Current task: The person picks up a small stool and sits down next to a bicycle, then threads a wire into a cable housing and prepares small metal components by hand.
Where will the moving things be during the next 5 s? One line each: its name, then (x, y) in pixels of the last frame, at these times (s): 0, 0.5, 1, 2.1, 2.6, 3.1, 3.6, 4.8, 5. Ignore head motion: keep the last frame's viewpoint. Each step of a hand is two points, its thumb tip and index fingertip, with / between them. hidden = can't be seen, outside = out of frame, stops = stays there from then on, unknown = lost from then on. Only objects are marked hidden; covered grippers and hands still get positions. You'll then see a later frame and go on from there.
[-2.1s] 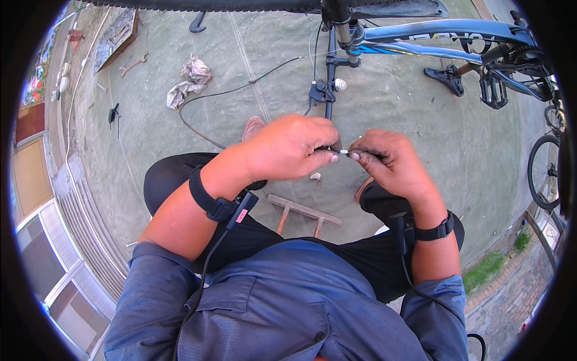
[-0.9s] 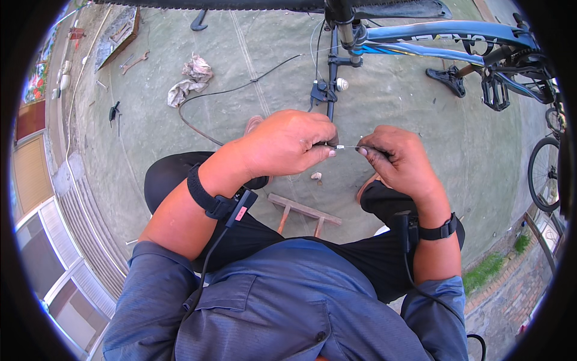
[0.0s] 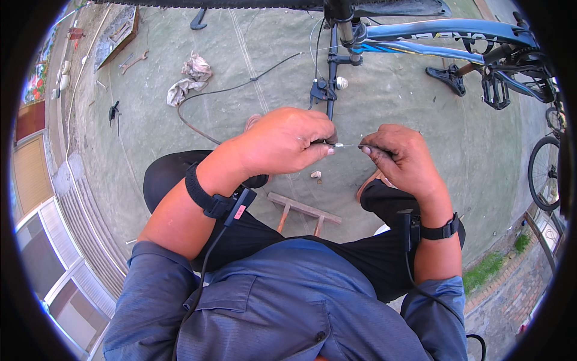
black cable housing: (185, 122) (188, 125) (187, 123) (190, 137) (189, 133) (191, 134) (187, 130) stops
right hand: (369, 150)/(367, 145) (354, 157)/(352, 152) (368, 149)/(367, 145) (362, 136)/(362, 133) (361, 144)/(361, 140) (355, 150)/(354, 144) (362, 151)/(362, 146) (366, 153)/(361, 146) (367, 153)/(361, 147)

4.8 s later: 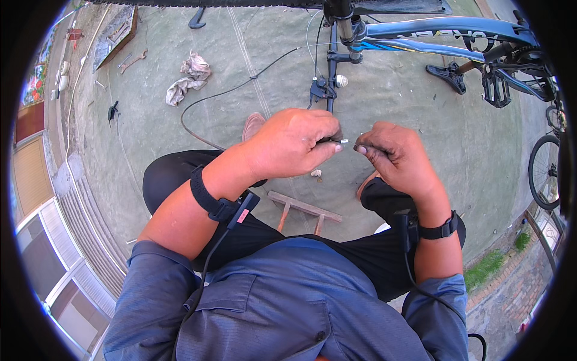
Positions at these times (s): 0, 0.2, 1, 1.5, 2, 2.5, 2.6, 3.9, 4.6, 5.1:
black cable housing: (188, 129) (187, 125) (189, 130) (190, 134) (199, 144) (234, 147) (236, 146) (352, 162) (378, 124) (404, 114)
thin steel wire: (352, 142) (352, 150) (355, 141) (351, 142) (368, 131) (443, 94) (446, 94) (253, 45) (269, 61) (315, 49)
left hand: (334, 149)/(332, 142) (333, 155)/(332, 149) (338, 152)/(335, 144) (340, 150)/(335, 143) (349, 150)/(339, 141) (346, 168)/(343, 157) (345, 170)/(343, 158) (338, 175)/(342, 164) (364, 136)/(359, 125) (333, 111)/(326, 103)
right hand: (366, 152)/(361, 145) (367, 151)/(361, 146) (367, 142)/(367, 139) (356, 145)/(357, 143) (359, 137)/(355, 127) (424, 102)/(414, 100) (429, 100)/(419, 98) (504, 114)/(493, 100) (405, 136)/(405, 114) (462, 132)/(467, 123)

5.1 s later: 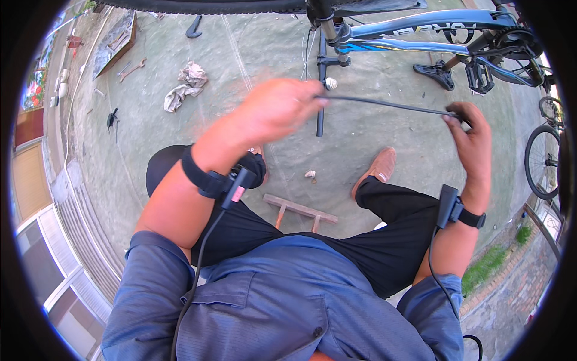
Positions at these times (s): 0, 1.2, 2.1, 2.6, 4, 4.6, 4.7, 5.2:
black cable housing: (388, 104) (447, 92) (426, 113) (470, 166) (457, 174) (466, 176) (468, 158) (449, 179)
thin steel wire: (302, 50) (340, 122) (354, 127) (348, 100) (331, 114) (333, 71) (330, 66) (337, 108)
left hand: (320, 104)/(314, 98) (336, 126)/(340, 140) (350, 131)/(337, 136) (319, 104)/(316, 111) (321, 113)/(319, 117) (253, 63)/(252, 68) (237, 57)/(238, 61) (326, 113)/(328, 110)
right hand: (448, 119)/(451, 110) (454, 103)/(454, 98) (363, 131)/(363, 118) (387, 108)/(391, 101) (348, 121)/(351, 114) (405, 96)/(408, 93) (415, 96)/(418, 94) (359, 112)/(357, 102)

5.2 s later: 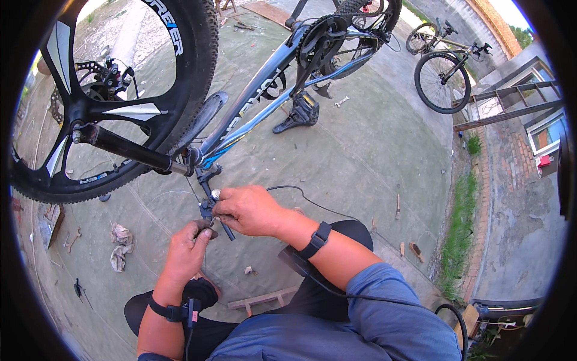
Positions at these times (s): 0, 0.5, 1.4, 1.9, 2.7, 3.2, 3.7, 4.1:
thin steel wire: (212, 224) (204, 221) (169, 192) (174, 190) (172, 191) (174, 191) (185, 217) (172, 190)
left hand: (206, 233)/(208, 229) (189, 232)/(190, 233) (143, 227)/(143, 224) (208, 235)/(207, 227) (187, 234)/(187, 231) (164, 229)/(164, 227) (148, 228)/(147, 224) (130, 225)/(129, 224)
right hand: (224, 219)/(218, 213) (225, 217)/(220, 211) (237, 195)/(237, 191) (220, 228)/(219, 221) (220, 225)/(221, 219) (223, 221)/(222, 215) (227, 218)/(227, 210) (232, 213)/(233, 206)

